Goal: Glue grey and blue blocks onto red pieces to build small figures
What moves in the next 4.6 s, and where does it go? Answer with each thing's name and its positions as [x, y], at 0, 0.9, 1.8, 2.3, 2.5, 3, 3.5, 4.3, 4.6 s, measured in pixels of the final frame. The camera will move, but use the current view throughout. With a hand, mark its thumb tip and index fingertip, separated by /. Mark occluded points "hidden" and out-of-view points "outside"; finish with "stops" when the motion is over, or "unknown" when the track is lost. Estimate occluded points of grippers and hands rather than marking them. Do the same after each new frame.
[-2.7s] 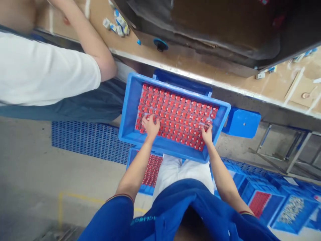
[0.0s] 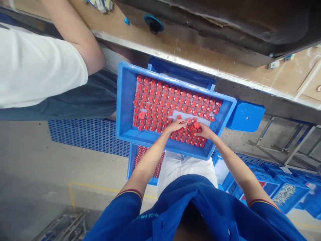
handful of red plastic pieces: [191, 129] [192, 130] [233, 22] outside stops
left hand: [187, 125]/[187, 126] [196, 126]/[196, 128] [239, 28]/[240, 5] unknown
right hand: [194, 135]/[195, 127] [191, 133]/[194, 128] [262, 1]/[247, 8] [250, 68]/[244, 65] [205, 124]/[204, 122] [198, 136]/[202, 131] [195, 139]/[200, 132] [192, 134]/[194, 128] [189, 132]/[191, 127]

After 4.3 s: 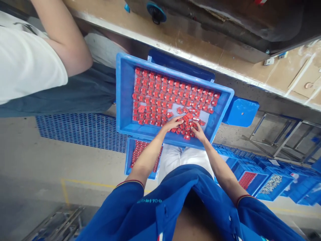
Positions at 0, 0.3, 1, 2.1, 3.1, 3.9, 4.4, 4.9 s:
handful of red plastic pieces: [187, 123] [186, 122] [186, 117] outside hidden hidden hidden hidden
handful of red plastic pieces: hidden hidden hidden [194, 98] [192, 111] [191, 123] [189, 124] [187, 124]
left hand: [185, 121]/[184, 117] [185, 119]/[184, 117] [184, 120]/[183, 111] outside [191, 112]/[184, 102] [188, 125]/[184, 116] stops
right hand: [190, 127]/[193, 122] [187, 125]/[189, 121] [185, 122]/[186, 116] outside [194, 113]/[197, 106] [196, 126]/[199, 121] [194, 126]/[195, 122] [189, 128]/[193, 121]

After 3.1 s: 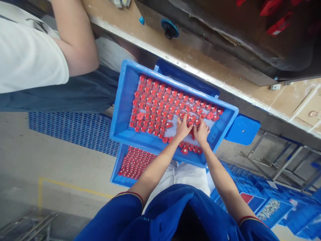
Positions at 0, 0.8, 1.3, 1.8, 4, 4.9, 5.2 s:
handful of red plastic pieces: [193, 125] [191, 136] [189, 138] [186, 138] outside hidden hidden
handful of red plastic pieces: hidden hidden hidden hidden [187, 112] [185, 116] [183, 130]
left hand: [192, 125]/[186, 114] [187, 138]/[184, 128] [185, 138]/[185, 129] [186, 137]/[186, 130] outside [184, 116]/[181, 105] [180, 128]/[180, 120]
right hand: [195, 126]/[199, 119] [195, 140]/[199, 135] [193, 140]/[194, 135] [188, 142]/[193, 135] unknown

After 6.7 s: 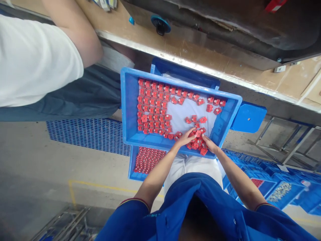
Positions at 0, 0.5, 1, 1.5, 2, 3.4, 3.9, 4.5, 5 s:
handful of red plastic pieces: [198, 137] [198, 132] [189, 115] outside outside outside outside outside hidden
left hand: [196, 135]/[196, 129] [195, 129]/[195, 124] [184, 110]/[184, 103] outside outside outside outside [156, 4]/outside [188, 139]/[188, 127]
right hand: [200, 134]/[197, 136] [203, 131]/[199, 131] [195, 111]/[193, 107] unknown

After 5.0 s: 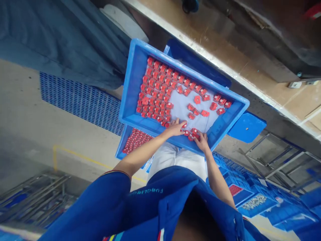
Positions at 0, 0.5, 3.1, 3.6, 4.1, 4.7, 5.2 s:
handful of red plastic pieces: [190, 133] [187, 130] outside outside outside hidden hidden
handful of red plastic pieces: [206, 100] [206, 100] [206, 100] [202, 101] [194, 117] [189, 124] [189, 126]
right hand: [194, 137]/[196, 131] [188, 136]/[191, 128] outside [214, 103]/[220, 99] [200, 118]/[199, 117] [193, 117]/[192, 114] [196, 126]/[198, 122]

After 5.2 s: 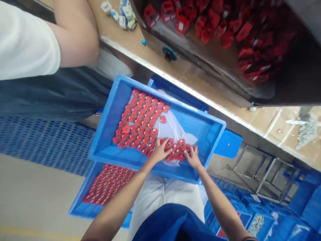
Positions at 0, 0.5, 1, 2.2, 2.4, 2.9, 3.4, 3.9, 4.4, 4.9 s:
handful of red plastic pieces: [178, 150] [181, 151] [185, 154] [239, 43] [234, 43] hidden hidden hidden hidden hidden
handful of red plastic pieces: hidden hidden hidden [189, 140] [189, 140] [181, 144] [181, 149] [187, 154] [183, 157] [186, 155]
left hand: [171, 149]/[170, 137] [177, 147]/[176, 139] [184, 150]/[182, 146] [224, 42]/[224, 27] [230, 60]/[230, 41] [186, 112]/[187, 102] [177, 157]/[173, 143] [181, 157]/[186, 147] [179, 157]/[184, 154] [182, 156]/[185, 151]
right hand: [185, 149]/[187, 145] [186, 148]/[187, 141] [191, 151]/[193, 148] [238, 58]/[244, 47] [212, 112]/[211, 106] [176, 154]/[181, 142] [184, 142]/[180, 133] [191, 154]/[190, 146] [184, 161]/[184, 154] [189, 156]/[188, 152]

